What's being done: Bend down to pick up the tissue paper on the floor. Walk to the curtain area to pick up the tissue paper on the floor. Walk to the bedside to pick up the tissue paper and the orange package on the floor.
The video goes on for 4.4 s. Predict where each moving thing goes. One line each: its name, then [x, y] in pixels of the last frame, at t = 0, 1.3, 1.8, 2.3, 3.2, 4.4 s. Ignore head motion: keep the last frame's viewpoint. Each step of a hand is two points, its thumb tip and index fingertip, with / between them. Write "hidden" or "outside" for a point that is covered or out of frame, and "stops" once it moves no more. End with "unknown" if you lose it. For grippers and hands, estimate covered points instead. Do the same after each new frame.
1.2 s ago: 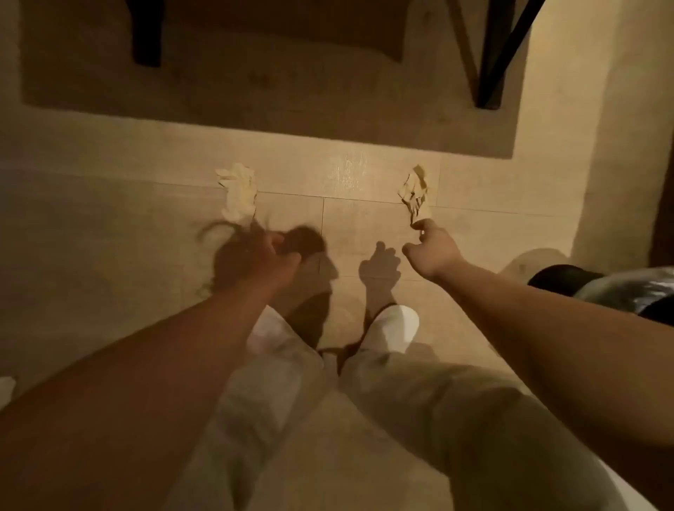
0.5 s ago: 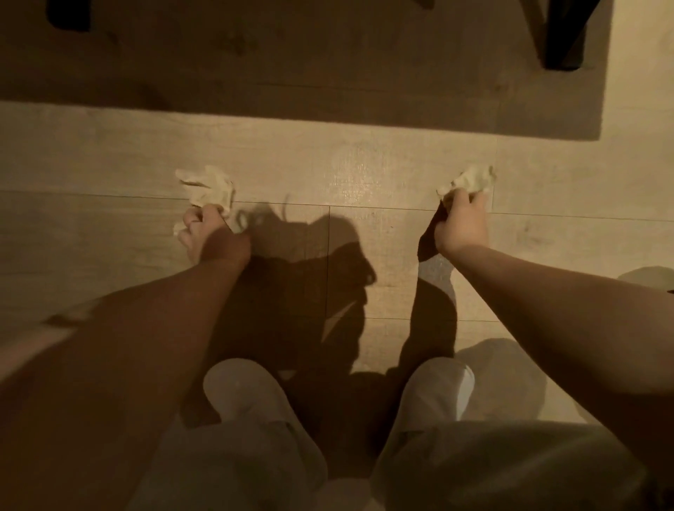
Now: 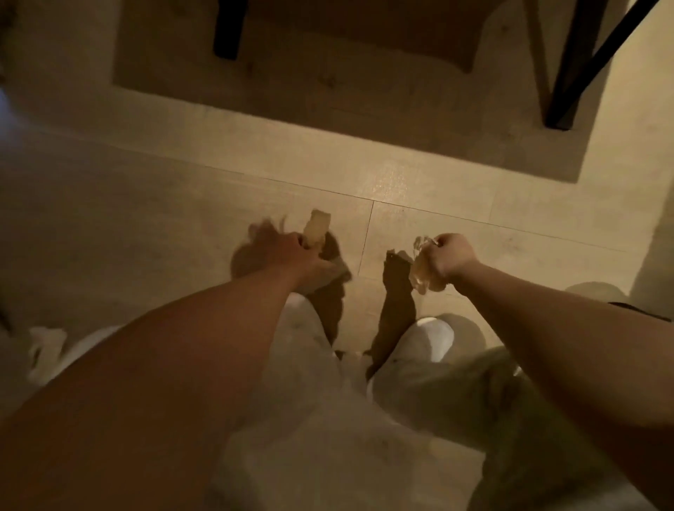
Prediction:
crumpled beige tissue: [316, 234] outside outside [56, 461] [52, 471] outside
crumpled beige tissue: [424, 266] outside outside outside [50, 387] outside
crumpled beige tissue: [44, 353] [44, 353] [44, 353] [51, 358] [39, 390] outside
left hand: [325, 246]/[296, 243] outside outside [40, 457]/[54, 458] [52, 460]/[70, 459] outside
right hand: [429, 242]/[427, 255] outside outside [50, 377]/[33, 351] [15, 406]/[39, 391] outside

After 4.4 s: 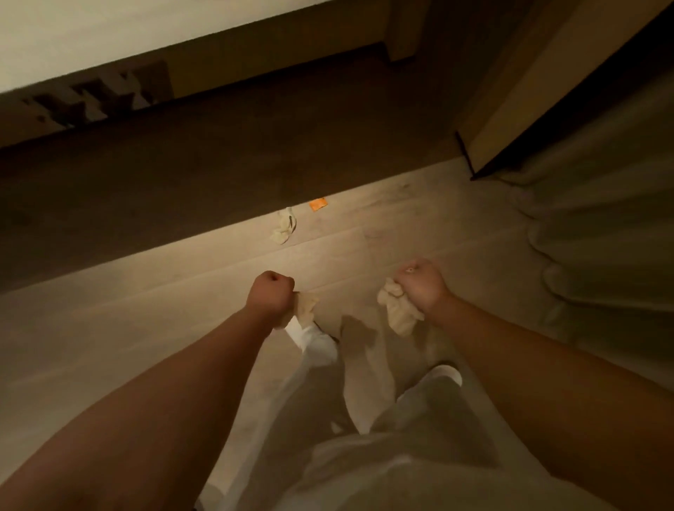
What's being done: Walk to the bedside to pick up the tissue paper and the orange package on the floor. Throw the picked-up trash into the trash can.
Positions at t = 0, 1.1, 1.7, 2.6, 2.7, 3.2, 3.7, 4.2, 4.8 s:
crumpled beige tissue: [302, 309] [286, 251] [296, 258] [272, 290] [258, 300] [244, 421] outside outside outside
crumpled beige tissue: [401, 314] [340, 233] [334, 231] [333, 301] [319, 318] [287, 496] outside outside outside
crumpled beige tissue: [283, 225] [283, 225] [292, 231] [269, 234] [261, 242] [300, 379] outside outside outside
orange package: [318, 203] [318, 203] [317, 209] [340, 253] [341, 265] [351, 487] outside outside outside
left hand: [286, 283]/[291, 287] [286, 233]/[281, 230] [291, 238]/[289, 240] [274, 240]/[276, 258] [269, 251]/[266, 268] [303, 398]/[274, 413] outside outside outside
right hand: [397, 280]/[397, 277] [322, 214]/[333, 207] [317, 213]/[321, 211] [338, 264]/[336, 261] [334, 275]/[335, 276] [346, 482]/[337, 477] outside outside outside

